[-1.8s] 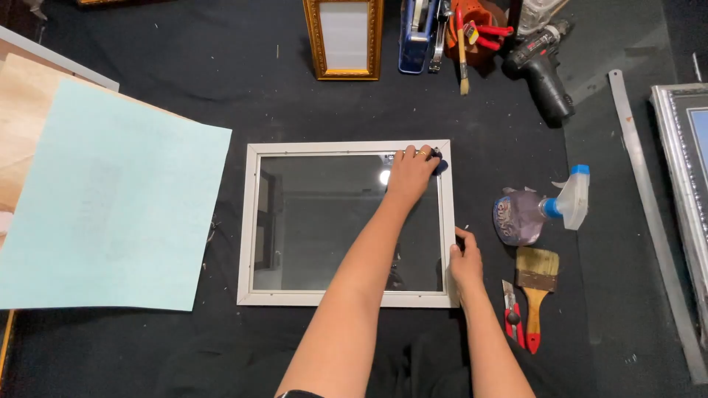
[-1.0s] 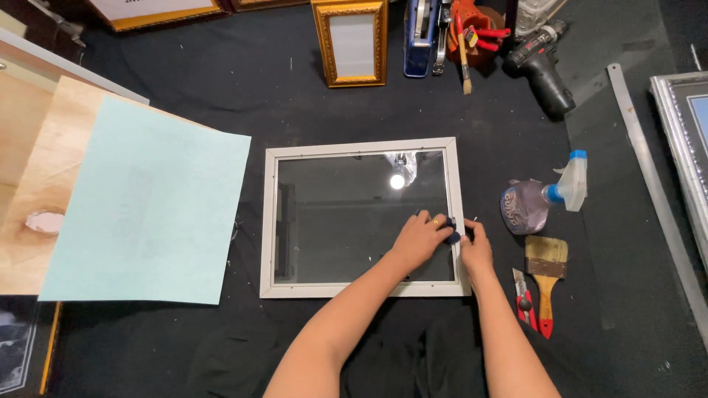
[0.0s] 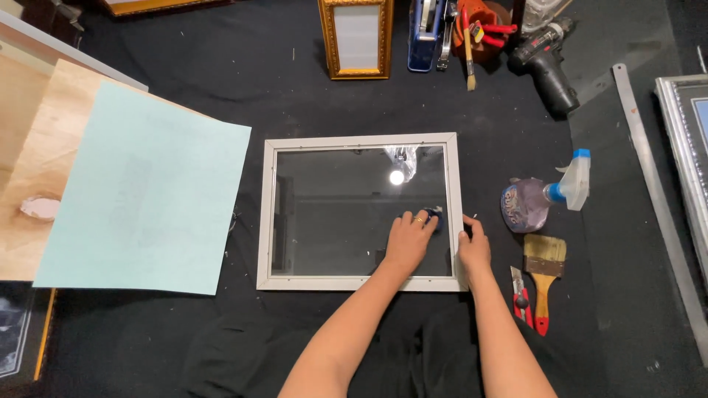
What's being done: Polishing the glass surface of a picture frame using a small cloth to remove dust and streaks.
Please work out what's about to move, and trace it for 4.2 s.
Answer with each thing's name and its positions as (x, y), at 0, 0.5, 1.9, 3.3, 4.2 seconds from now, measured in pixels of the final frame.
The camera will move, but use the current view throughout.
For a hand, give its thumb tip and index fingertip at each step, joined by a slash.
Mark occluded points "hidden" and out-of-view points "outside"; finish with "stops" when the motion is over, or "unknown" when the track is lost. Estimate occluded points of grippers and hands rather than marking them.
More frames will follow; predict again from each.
small dark blue cloth: (433, 218) (433, 227) (389, 152) (349, 232) (345, 157)
left hand: (426, 229)/(434, 222) (421, 227)/(431, 229) (378, 160)/(390, 150) (341, 236)/(344, 239) (333, 157)/(340, 152)
right hand: (463, 232)/(463, 218) (464, 232)/(463, 217) (464, 231)/(464, 218) (463, 234)/(464, 219) (469, 237)/(470, 232)

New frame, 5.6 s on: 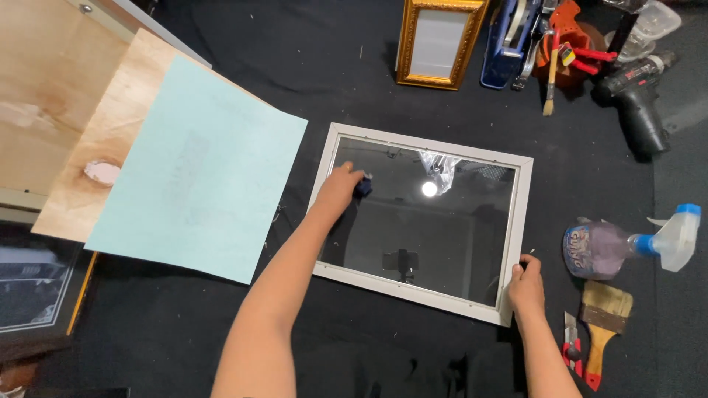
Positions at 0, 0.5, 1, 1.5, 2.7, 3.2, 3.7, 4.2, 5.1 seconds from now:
white picture frame with glass: (420, 221) (418, 224) (418, 222) (418, 225) (421, 235) (418, 264) (420, 244) stops
small dark blue cloth: (362, 186) (345, 232) (360, 146) (392, 233) (470, 280) (466, 287) (494, 283) (338, 255) (373, 223)
left hand: (349, 185)/(358, 181) (331, 237)/(339, 233) (348, 151)/(351, 143) (395, 249)/(390, 243) (325, 275)/(306, 264) (333, 279)/(313, 263) (317, 253)/(314, 252) (315, 251)/(314, 254) (320, 225)/(298, 215)
right hand: (520, 265)/(522, 260) (520, 264)/(522, 258) (521, 264)/(522, 257) (522, 263)/(525, 257) (512, 297)/(530, 284) (471, 299)/(478, 289) (491, 300)/(498, 290) (339, 276)/(336, 263) (368, 240)/(370, 227)

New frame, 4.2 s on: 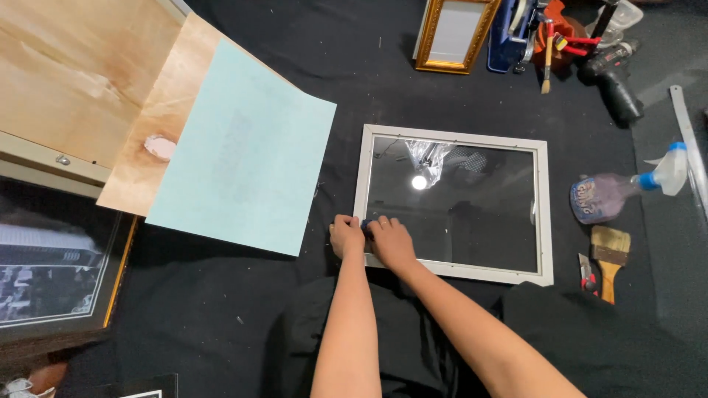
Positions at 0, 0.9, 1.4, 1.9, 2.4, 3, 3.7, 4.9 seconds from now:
small dark blue cloth: (368, 227) (400, 194) (527, 187) (380, 175) (528, 169) (378, 149) (379, 151) (518, 162)
left hand: (355, 218)/(353, 223) (362, 191)/(336, 187) (366, 193)/(334, 186) stops
right hand: (378, 242)/(374, 230) (403, 206)/(403, 194) (533, 192)/(540, 176) (384, 188)/(377, 168) (536, 168)/(532, 159) (386, 153)/(378, 140) (392, 145)/(385, 138) (530, 159)/(517, 150)

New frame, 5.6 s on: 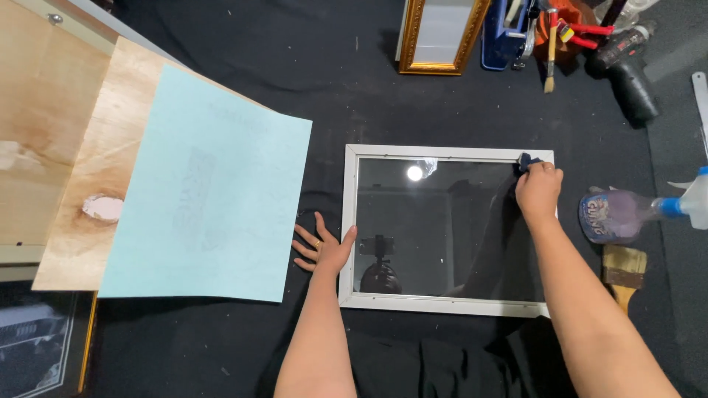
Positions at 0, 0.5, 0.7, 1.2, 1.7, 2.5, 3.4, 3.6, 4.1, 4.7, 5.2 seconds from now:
small dark blue cloth: (525, 165) (499, 170) (526, 179) (509, 178) (362, 200) (462, 189) (466, 220) (373, 240) (531, 251) (454, 260) (343, 300)
left hand: (356, 225)/(316, 214) (351, 224)/(316, 214) (351, 227)/(316, 215) (351, 224)/(317, 215) (339, 224)/(317, 216) (348, 223)/(317, 217) (350, 222)/(317, 215) (350, 223)/(318, 215) (346, 222)/(315, 215) (300, 246)/(287, 240) (288, 284)/(315, 268)
right hand: (528, 174)/(530, 168) (498, 171)/(504, 167) (531, 183)/(536, 178) (504, 187)/(508, 174) (373, 220)/(357, 202) (465, 209)/(463, 190) (467, 248)/(467, 223) (387, 266)/(374, 242) (544, 266)/(541, 248) (474, 261)/(464, 249) (361, 303)/(341, 286)

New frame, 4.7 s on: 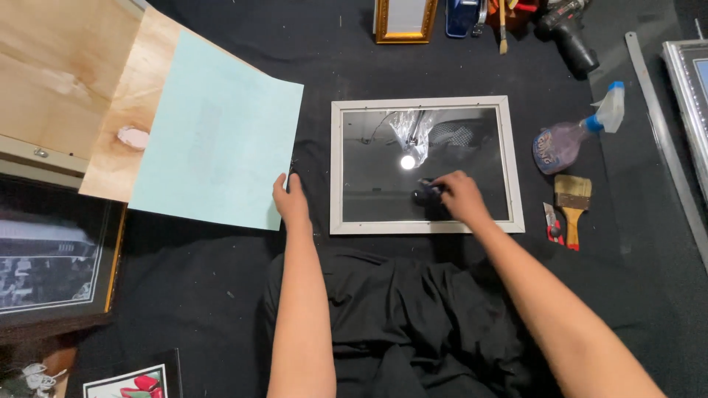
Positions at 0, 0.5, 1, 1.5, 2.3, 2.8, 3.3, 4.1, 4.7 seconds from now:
small dark blue cloth: (427, 193) (329, 212) (474, 166) (518, 195) (513, 194) (517, 194) (442, 195) (388, 186) (466, 205)
left hand: (293, 174)/(282, 175) (283, 206)/(307, 200) (327, 190)/(320, 193) (332, 211)/(319, 210) (343, 196)/(331, 198) (343, 213)/(330, 203) (340, 195)/(349, 208) (327, 193)/(335, 198) (335, 192)/(345, 211)
right hand: (444, 193)/(435, 183) (343, 215)/(326, 200) (485, 171)/(479, 159) (524, 195)/(524, 184) (506, 205)/(521, 194) (526, 199)/(528, 193) (448, 200)/(448, 194) (394, 188)/(390, 184) (470, 208)/(468, 201)

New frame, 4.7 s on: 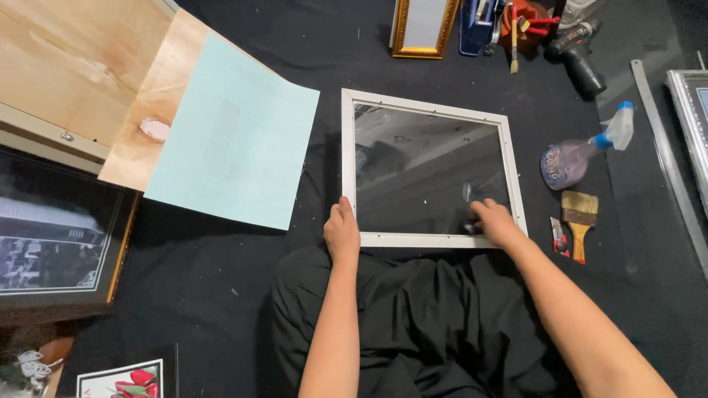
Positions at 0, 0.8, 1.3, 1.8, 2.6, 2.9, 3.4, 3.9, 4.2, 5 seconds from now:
small dark blue cloth: (472, 219) (382, 215) (456, 209) (459, 212) (410, 209) (502, 207) (373, 213) (362, 167) (363, 218) (365, 104)
left hand: (342, 198)/(351, 218) (340, 193)/(345, 202) (337, 193)/(347, 205) (342, 188)/(347, 201) (338, 185)/(346, 198) (339, 185)/(344, 196) (340, 175)/(343, 189) (334, 175)/(347, 191) (338, 176)/(348, 192) (341, 170)/(342, 189)
right hand: (477, 223)/(475, 215) (387, 223)/(385, 220) (463, 214)/(459, 208) (459, 220)/(464, 208) (420, 215)/(415, 208) (507, 211)/(505, 204) (373, 223)/(372, 217) (363, 173)/(361, 167) (366, 225)/(365, 221) (368, 104)/(367, 98)

